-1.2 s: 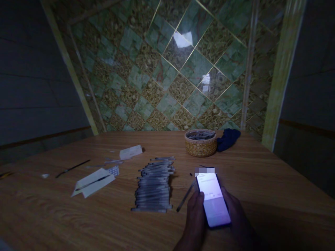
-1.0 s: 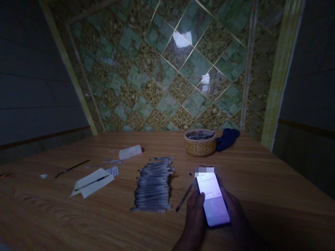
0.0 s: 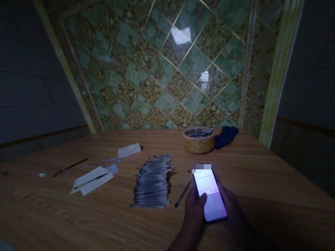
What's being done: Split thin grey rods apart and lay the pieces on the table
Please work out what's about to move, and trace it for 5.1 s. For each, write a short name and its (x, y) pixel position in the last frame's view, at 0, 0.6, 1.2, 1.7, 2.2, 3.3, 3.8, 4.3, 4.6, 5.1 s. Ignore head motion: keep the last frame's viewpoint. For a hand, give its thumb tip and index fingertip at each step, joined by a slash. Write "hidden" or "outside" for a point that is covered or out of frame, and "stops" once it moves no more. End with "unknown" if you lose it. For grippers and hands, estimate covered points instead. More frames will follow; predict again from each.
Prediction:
left hand: (208, 194)/(205, 184) (209, 200)/(205, 184) (209, 202)/(205, 184) (209, 200)/(205, 185) (209, 200)/(205, 185) (208, 194)/(205, 184) (212, 198)/(205, 185) (200, 188)/(203, 186) stops

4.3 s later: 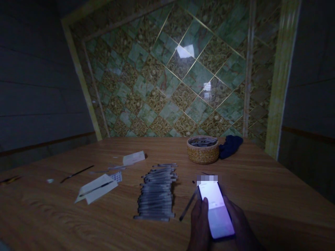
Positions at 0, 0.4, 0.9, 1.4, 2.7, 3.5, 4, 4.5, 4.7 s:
smartphone with lit screen: (216, 208) (216, 208) (216, 207) (217, 206) (219, 201) (218, 202) (220, 202) (219, 203) (218, 205)
right hand: (222, 197)/(213, 198) (224, 197)/(214, 199) (225, 196)/(214, 197) (226, 195)/(214, 196) (226, 197)/(220, 197) unknown

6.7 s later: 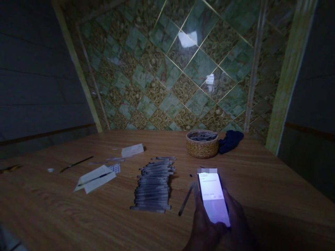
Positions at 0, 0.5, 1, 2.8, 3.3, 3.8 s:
left hand: (229, 226)/(204, 187) (227, 230)/(204, 187) (226, 228)/(207, 190) (211, 201)/(205, 192) unknown
right hand: (226, 189)/(216, 193) (218, 209)/(222, 195) (222, 192)/(213, 195) stops

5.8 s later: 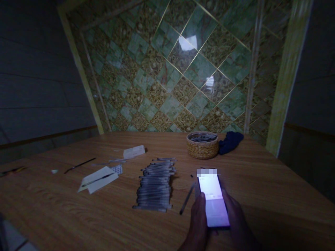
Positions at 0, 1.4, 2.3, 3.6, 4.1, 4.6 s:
left hand: (203, 192)/(213, 198) (203, 193)/(213, 197) (202, 196)/(207, 195) (204, 194)/(211, 197) stops

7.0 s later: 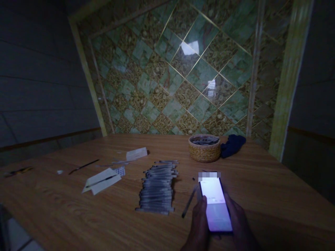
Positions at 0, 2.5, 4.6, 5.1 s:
left hand: (205, 196)/(213, 199) (203, 195)/(217, 202) (213, 204)/(215, 200) (203, 195)/(216, 201)
right hand: (225, 193)/(216, 199) (227, 206)/(224, 200) (226, 194)/(215, 195) (226, 194)/(214, 200)

